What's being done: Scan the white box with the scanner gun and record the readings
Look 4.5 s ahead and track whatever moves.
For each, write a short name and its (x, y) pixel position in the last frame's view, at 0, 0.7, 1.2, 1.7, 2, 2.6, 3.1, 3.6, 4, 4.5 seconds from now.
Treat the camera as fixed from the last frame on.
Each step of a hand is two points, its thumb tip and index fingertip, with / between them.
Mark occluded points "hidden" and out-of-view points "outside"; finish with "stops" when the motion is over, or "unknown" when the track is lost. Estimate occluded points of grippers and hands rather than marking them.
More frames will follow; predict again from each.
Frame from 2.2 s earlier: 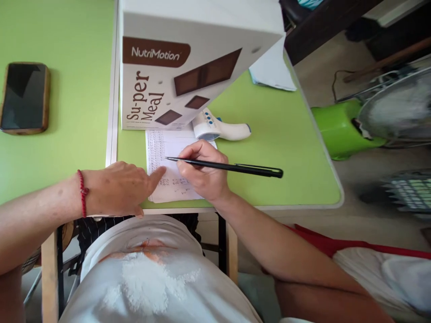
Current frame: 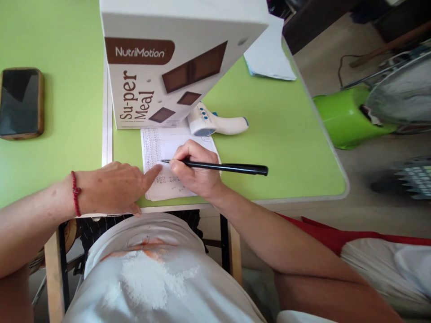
black pen: (215, 166) (219, 165) (217, 166) (218, 166) (227, 173) (225, 153) (224, 147) stops
white NutriMotion Super Meal box: (175, 63) (175, 63) (175, 63) (175, 63) (175, 63) (175, 63) (175, 63) (166, 53) (173, 53) (174, 65)
white and blue scanner gun: (217, 123) (217, 123) (217, 123) (217, 123) (217, 123) (217, 123) (217, 123) (231, 104) (204, 165) (179, 163)
left hand: (138, 207)/(155, 169) (138, 208)/(154, 172) (137, 208)/(154, 170) (138, 209)/(155, 170) (138, 208)/(154, 170) (136, 206)/(154, 170) (111, 131)/(96, 114) (142, 118)/(123, 76) (148, 123)/(133, 100) (148, 126)/(135, 106)
right hand: (173, 161)/(180, 167) (176, 160)/(182, 166) (175, 161)/(182, 166) (176, 161)/(182, 167) (180, 158)/(183, 163) (239, 152)/(230, 152) (226, 135)/(222, 116) (218, 127)/(226, 100) (177, 184)/(173, 168) (154, 178)/(158, 182)

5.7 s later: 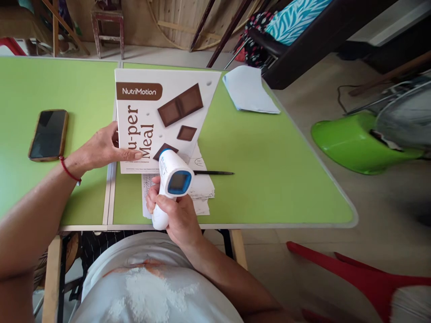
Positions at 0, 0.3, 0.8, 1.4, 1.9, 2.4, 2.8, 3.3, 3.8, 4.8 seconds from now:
black pen: (208, 172) (208, 172) (208, 172) (208, 172) (208, 173) (201, 180) (196, 186) (193, 187) (195, 186) (198, 186)
white NutriMotion Super Meal box: (164, 118) (163, 118) (164, 118) (160, 108) (165, 112) stops
white and blue scanner gun: (171, 184) (171, 184) (220, 169) (203, 150) (205, 153) stops
left hand: (144, 159)/(138, 138) (143, 161)/(138, 141) (144, 156)/(136, 143) (139, 150)/(132, 125) (122, 175)/(108, 172) (140, 226)/(158, 184) (140, 227)/(153, 190) stops
right hand: (150, 196)/(153, 192) (151, 196)/(153, 193) (185, 188)/(192, 187) (195, 160)/(198, 148) (216, 175)/(212, 175) (174, 179)/(174, 177) (167, 183)/(174, 187) stops

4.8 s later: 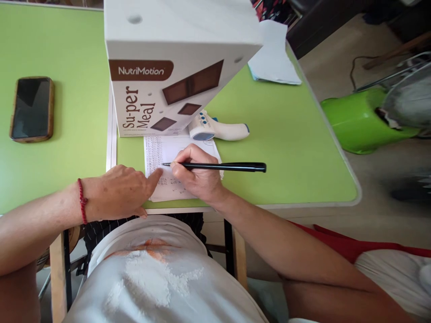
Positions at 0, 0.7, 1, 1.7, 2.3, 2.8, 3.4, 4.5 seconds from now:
black pen: (214, 166) (219, 165) (218, 165) (219, 164) (213, 176) (201, 158) stops
white NutriMotion Super Meal box: (176, 70) (176, 70) (176, 70) (176, 70) (176, 70) (168, 67) (173, 55) (171, 91)
white and blue scanner gun: (218, 129) (218, 129) (218, 129) (218, 129) (218, 129) (218, 129) (250, 90) (195, 137)
left hand: (142, 210)/(156, 169) (142, 208)/(156, 170) (142, 208)/(158, 169) (142, 207)/(157, 168) (140, 196)/(140, 178) (125, 131)/(116, 107) (144, 122)/(130, 91) (141, 150)/(136, 128)
right hand: (174, 163)/(181, 168) (176, 162)/(182, 168) (176, 163)/(183, 167) (177, 162)/(183, 167) (202, 159)/(196, 159) (223, 148)/(213, 139) (222, 122)/(244, 95) (167, 160)/(171, 146)

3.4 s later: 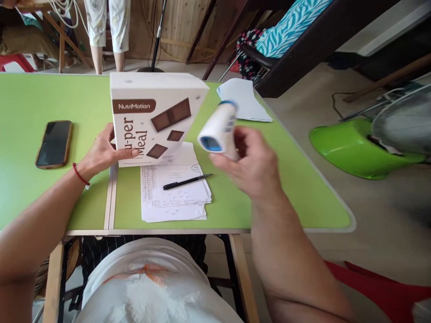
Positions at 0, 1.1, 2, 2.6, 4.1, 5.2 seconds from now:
black pen: (189, 181) (189, 181) (189, 181) (189, 181) (249, 190) (202, 196)
white NutriMotion Super Meal box: (157, 118) (156, 139) (158, 138) (157, 113) (162, 120) (162, 120)
white and blue scanner gun: (220, 133) (178, 167) (178, 166) (221, 134) (197, 159) (197, 159)
left hand: (142, 154)/(133, 131) (138, 175)/(136, 158) (140, 177)/(137, 161) (139, 159)/(133, 138) (137, 225)/(157, 193) (136, 226)/(153, 200)
right hand: (204, 155)/(218, 136) (157, 184)/(160, 174) (156, 184)/(160, 171) (201, 168)/(210, 142) (193, 179)/(197, 180) (165, 190)/(169, 196)

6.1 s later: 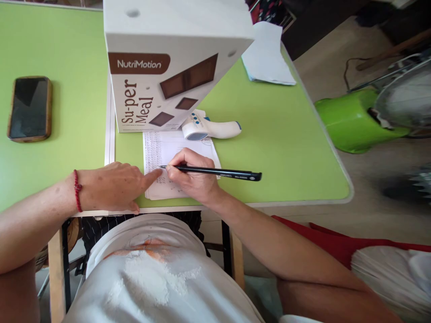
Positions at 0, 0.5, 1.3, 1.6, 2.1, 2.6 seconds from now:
black pen: (211, 171) (213, 171) (213, 171) (215, 170) (218, 173) (199, 168)
right hand: (169, 168)/(174, 173) (171, 166)/(176, 172) (172, 167)/(177, 173) (173, 166)/(178, 172) (174, 167)/(180, 173) (216, 158)/(205, 159)

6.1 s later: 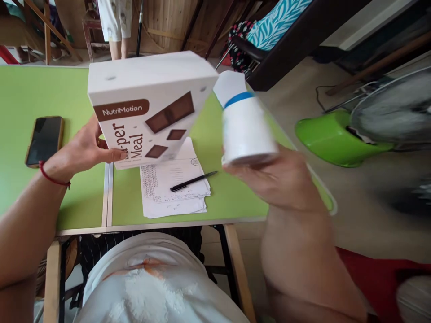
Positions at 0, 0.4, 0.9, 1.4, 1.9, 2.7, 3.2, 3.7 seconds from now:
black pen: (195, 180) (195, 180) (197, 182) (218, 187) (209, 197) stops
white NutriMotion Super Meal box: (152, 110) (155, 116) (161, 124) stops
white and blue scanner gun: (247, 131) (193, 153) (199, 156) stops
left hand: (131, 157)/(129, 130) (137, 153)/(132, 126) (125, 192)/(124, 186) (135, 218)/(159, 194) (138, 220)/(158, 193) stops
right hand: (212, 163)/(214, 138) (189, 162)/(186, 146) (213, 177)/(209, 180) (171, 189)/(175, 190) (166, 191)/(172, 196) stops

